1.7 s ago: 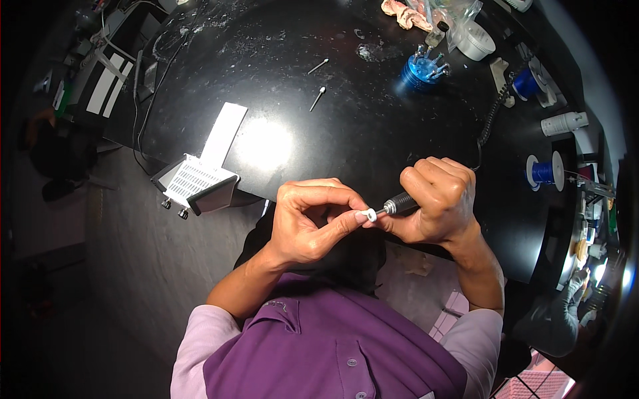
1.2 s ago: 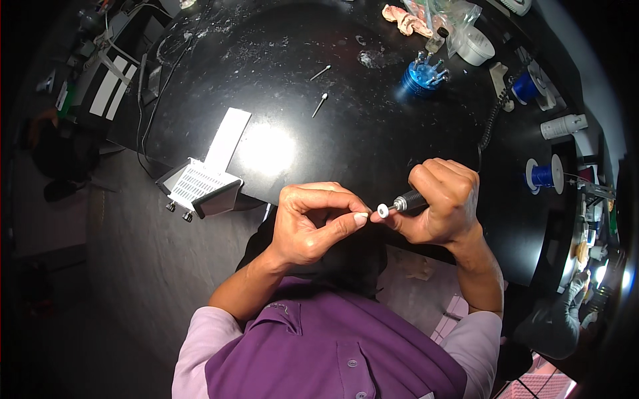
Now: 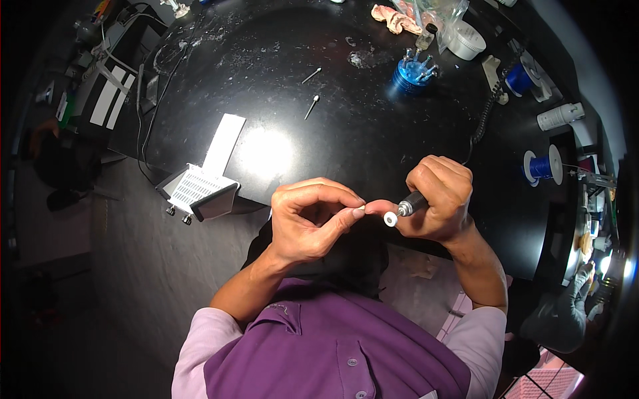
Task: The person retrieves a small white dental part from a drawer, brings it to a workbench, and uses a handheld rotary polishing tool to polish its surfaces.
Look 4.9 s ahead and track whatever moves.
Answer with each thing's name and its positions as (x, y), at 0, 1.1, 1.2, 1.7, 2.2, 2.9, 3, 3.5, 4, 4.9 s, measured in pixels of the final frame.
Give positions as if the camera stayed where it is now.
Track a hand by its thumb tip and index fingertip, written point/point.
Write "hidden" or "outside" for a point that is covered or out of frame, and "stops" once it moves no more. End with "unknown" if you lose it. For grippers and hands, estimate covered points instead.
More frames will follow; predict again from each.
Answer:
black rotary handpiece: (413, 202) (395, 204) (396, 202) (419, 212) (420, 221) (411, 192) stops
small white dental crown: (361, 207) (359, 212) (359, 211) (367, 201) (377, 195) (371, 194) stops
white polishing wheel bit: (391, 217) (366, 216) (365, 212) (403, 237) (406, 249) (381, 195) (378, 195) (374, 200) (376, 200) (376, 194)
left hand: (360, 210)/(359, 204) (355, 215)/(364, 210) (356, 215)/(364, 211) (361, 205)/(367, 202) (373, 197)/(373, 196) (364, 194)/(371, 199) stops
right hand: (369, 210)/(423, 194) (359, 214)/(415, 197) (359, 214)/(415, 197) (384, 200)/(393, 182) (387, 202)/(387, 191) (368, 211)/(427, 194) (368, 210)/(428, 193) (369, 207)/(424, 193) (369, 203)/(425, 193) (369, 197)/(426, 191)

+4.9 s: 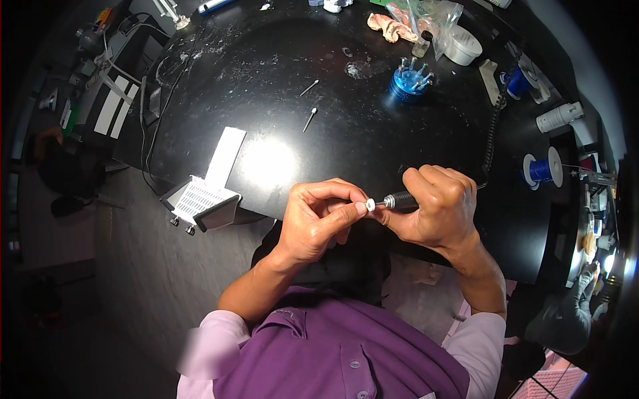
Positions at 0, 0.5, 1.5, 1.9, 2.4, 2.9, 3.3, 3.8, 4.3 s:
black rotary handpiece: (403, 200) (409, 202) (402, 200) (420, 214) (417, 238) (409, 203) stops
white polishing wheel bit: (372, 204) (380, 206) (371, 205) (400, 233) (403, 267) (378, 211) (374, 210) (374, 211) (378, 207)
right hand: (366, 207)/(422, 200) (365, 216)/(427, 199) (363, 211)/(422, 198) (381, 204)/(404, 184) (381, 219)/(381, 203) (366, 230)/(424, 201) (363, 228)/(426, 201) (365, 224)/(425, 200) (372, 219)/(429, 201)

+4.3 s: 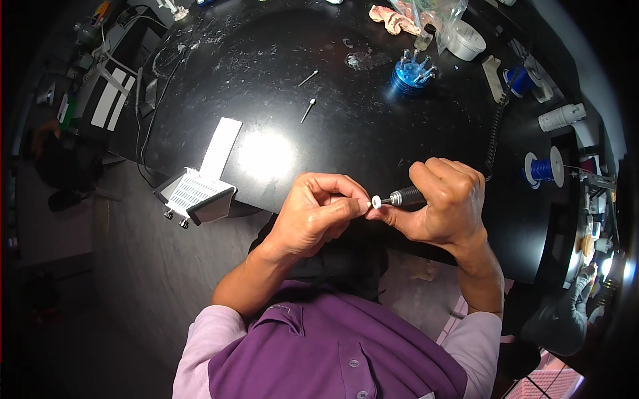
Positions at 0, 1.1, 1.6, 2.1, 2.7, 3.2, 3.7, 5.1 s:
black rotary handpiece: (409, 197) (408, 200) (410, 198) (409, 199) (410, 200) (410, 199) (422, 240) (427, 222)
white polishing wheel bit: (377, 201) (377, 208) (379, 205) (378, 207) (379, 207) (378, 207) (402, 275) (414, 250)
left hand: (363, 201)/(365, 206) (363, 205)/(366, 207) (366, 204)/(366, 207) (366, 204)/(367, 207) (365, 209)/(366, 210) (366, 209)/(365, 209) (370, 201)/(375, 202) (377, 201)/(376, 199)
right hand: (371, 214)/(430, 196) (376, 206)/(429, 196) (376, 207)/(430, 196) (376, 206)/(428, 196) (377, 206)/(429, 196) (380, 206)/(430, 196) (388, 206)/(392, 190) (379, 218)/(401, 195)

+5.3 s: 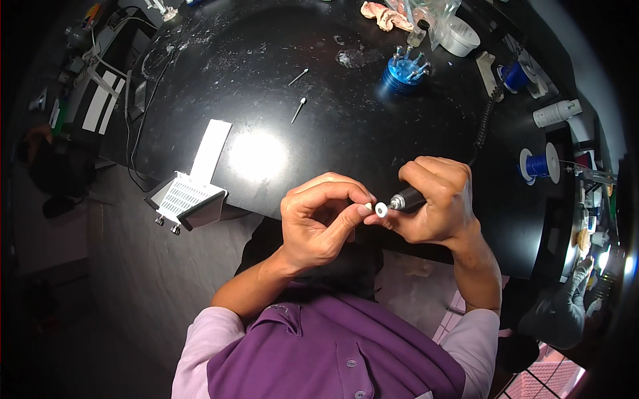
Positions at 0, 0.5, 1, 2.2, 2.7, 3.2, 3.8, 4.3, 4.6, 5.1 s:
white polishing wheel bit: (381, 209) (375, 208) (375, 206) (382, 216) (366, 206) (366, 205) (367, 205) (378, 198) (380, 204) (385, 203)
left hand: (367, 205)/(368, 202) (366, 207)/(366, 203) (363, 205)/(363, 202) (354, 204)/(361, 205) (354, 204)/(358, 204) (355, 203)/(359, 203) (356, 202)/(360, 202) (354, 200)/(361, 201) (360, 202)/(365, 198) (359, 205)/(368, 197)
right hand: (364, 223)/(425, 195) (361, 220)/(423, 196) (368, 211)/(423, 194) (367, 211)/(423, 197) (362, 216)/(421, 198) (361, 214)/(421, 197) (364, 208)/(422, 197) (368, 204)/(430, 193) (369, 206)/(428, 192) (373, 204)/(429, 192)

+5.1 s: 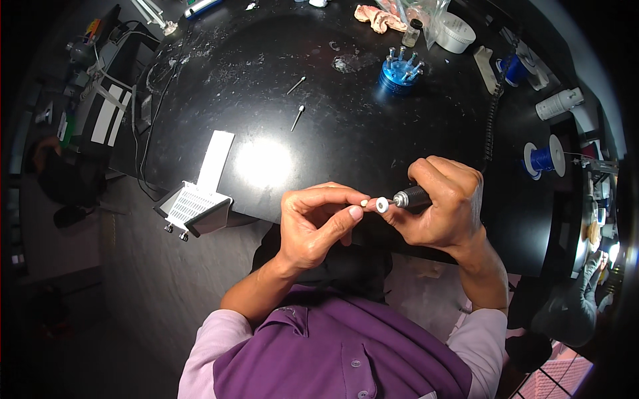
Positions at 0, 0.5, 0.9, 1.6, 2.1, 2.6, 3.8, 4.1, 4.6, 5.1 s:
white polishing wheel bit: (383, 204) (388, 205) (380, 209) (379, 204) (378, 205) (385, 207) (376, 203) (374, 201) (395, 213) (393, 213)
left hand: (358, 207)/(367, 200) (357, 209)/(361, 206) (354, 206)/(366, 216) (355, 205)/(368, 208) (357, 206)/(365, 204) (359, 207)/(368, 206) (353, 201)/(363, 207) (354, 200)/(362, 208) (345, 203)/(354, 207) (350, 203)/(359, 209)
right hand: (371, 206)/(428, 192) (370, 208)/(426, 191) (362, 237)/(424, 198) (361, 232)/(423, 195) (359, 224)/(424, 196) (363, 221)/(420, 191) unknown

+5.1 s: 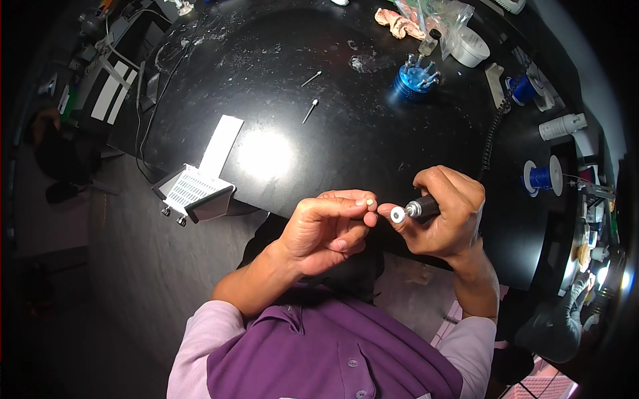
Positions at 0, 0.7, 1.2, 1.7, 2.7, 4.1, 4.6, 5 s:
black rotary handpiece: (424, 207) (430, 162) (445, 119) (448, 141) (413, 138) (403, 157) (411, 158) (413, 140)
small white dental crown: (370, 201) (366, 176) (363, 162) (363, 162) (363, 162) hidden hidden hidden
white polishing wheel bit: (398, 214) (407, 138) (431, 70) (436, 80) (356, 109) stops
small white-tipped polishing bur: (310, 111) (310, 111) (310, 111) (310, 111) (319, 100) (359, 126) (370, 125) (368, 105)
left hand: (358, 200)/(368, 207) (386, 157)/(388, 146) (454, 127)/(445, 114) (452, 140)/(454, 125) (314, 106)/(306, 93) (360, 130)/(354, 114) (402, 163)/(403, 128) (413, 137)/(405, 121)
right hand: (380, 209)/(428, 197) (427, 168)/(433, 152) (431, 147)/(437, 143) (427, 177)/(430, 176) (419, 164)/(429, 152) (395, 170)/(423, 182) (401, 182)/(413, 182) (417, 163)/(435, 153)

